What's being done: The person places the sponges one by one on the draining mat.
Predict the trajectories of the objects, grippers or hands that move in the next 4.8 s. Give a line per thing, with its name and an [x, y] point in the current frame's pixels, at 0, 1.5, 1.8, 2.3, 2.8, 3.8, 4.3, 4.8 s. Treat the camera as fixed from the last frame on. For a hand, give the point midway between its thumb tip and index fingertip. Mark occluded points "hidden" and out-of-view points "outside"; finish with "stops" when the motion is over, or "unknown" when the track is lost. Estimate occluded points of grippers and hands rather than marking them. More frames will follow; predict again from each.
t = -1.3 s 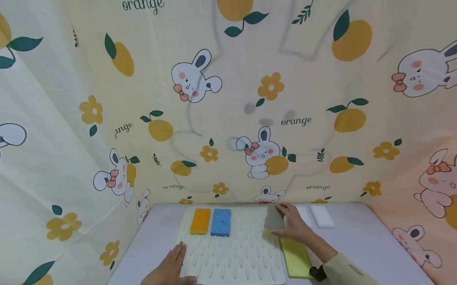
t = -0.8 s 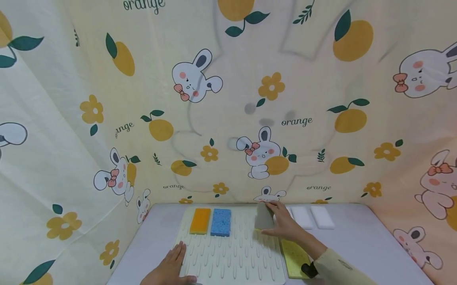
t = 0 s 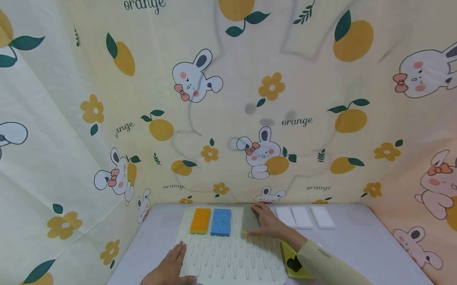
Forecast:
right hand: [254, 219] [246, 220] [250, 219] [264, 214] [281, 212] [314, 212] [319, 213] [323, 216]

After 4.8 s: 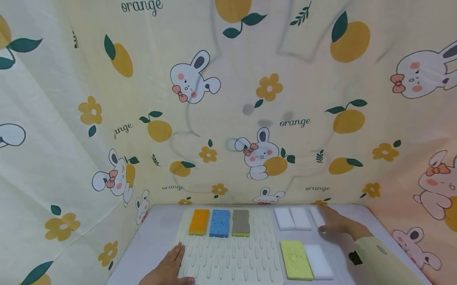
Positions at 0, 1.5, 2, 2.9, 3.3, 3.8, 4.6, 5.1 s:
white sponge: [318, 217] [308, 213] [290, 215] [269, 218] [263, 220] [260, 221] stops
right hand: [322, 216] [311, 213] [294, 213] [273, 218] [268, 219] [264, 221] [264, 222] [275, 226]

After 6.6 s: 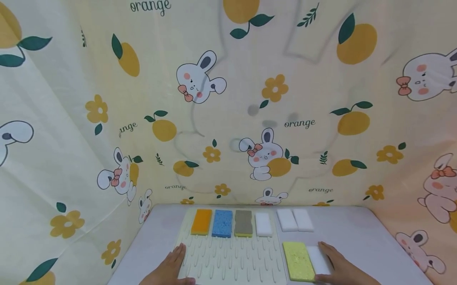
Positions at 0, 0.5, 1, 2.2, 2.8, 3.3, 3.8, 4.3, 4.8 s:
white sponge: [318, 260] [318, 260] [322, 262] [293, 249] [272, 247] [256, 248] [241, 248] [229, 250] [216, 250]
right hand: [319, 259] [322, 263] [325, 260] [296, 250] [275, 247] [258, 247] [243, 248] [232, 249] [219, 250]

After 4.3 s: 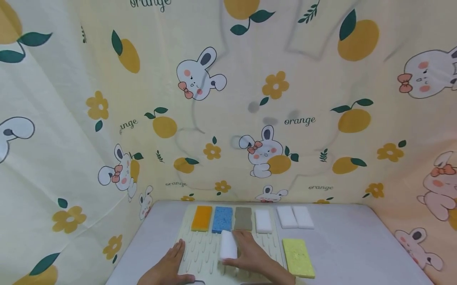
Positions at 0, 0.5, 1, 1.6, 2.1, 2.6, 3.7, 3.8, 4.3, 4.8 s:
white sponge: [228, 246] [216, 247] [206, 248] [201, 247] [199, 248] stops
right hand: [231, 246] [218, 246] [209, 247] [203, 246] [202, 247] [203, 248] [235, 240] [239, 240] [261, 237] [280, 240]

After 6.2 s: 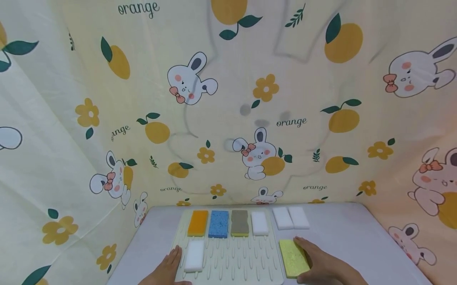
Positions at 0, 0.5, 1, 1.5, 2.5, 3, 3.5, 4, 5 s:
yellow-green sponge: [293, 258] [293, 258] [292, 257] [281, 251] [248, 253] [237, 254] [227, 256] [220, 257] [215, 257]
right hand: [298, 257] [297, 258] [297, 257] [287, 250] [253, 253] [242, 254] [231, 256] [224, 256] [220, 257]

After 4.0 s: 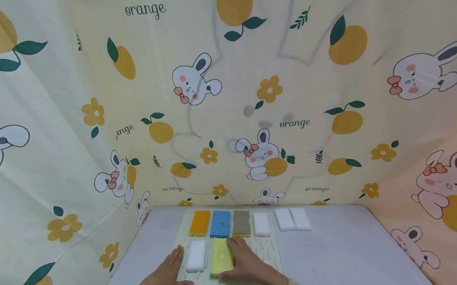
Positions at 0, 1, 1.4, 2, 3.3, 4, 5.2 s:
right hand: [226, 256] [222, 257] [222, 257] [230, 250] [278, 234] [299, 220] [305, 218]

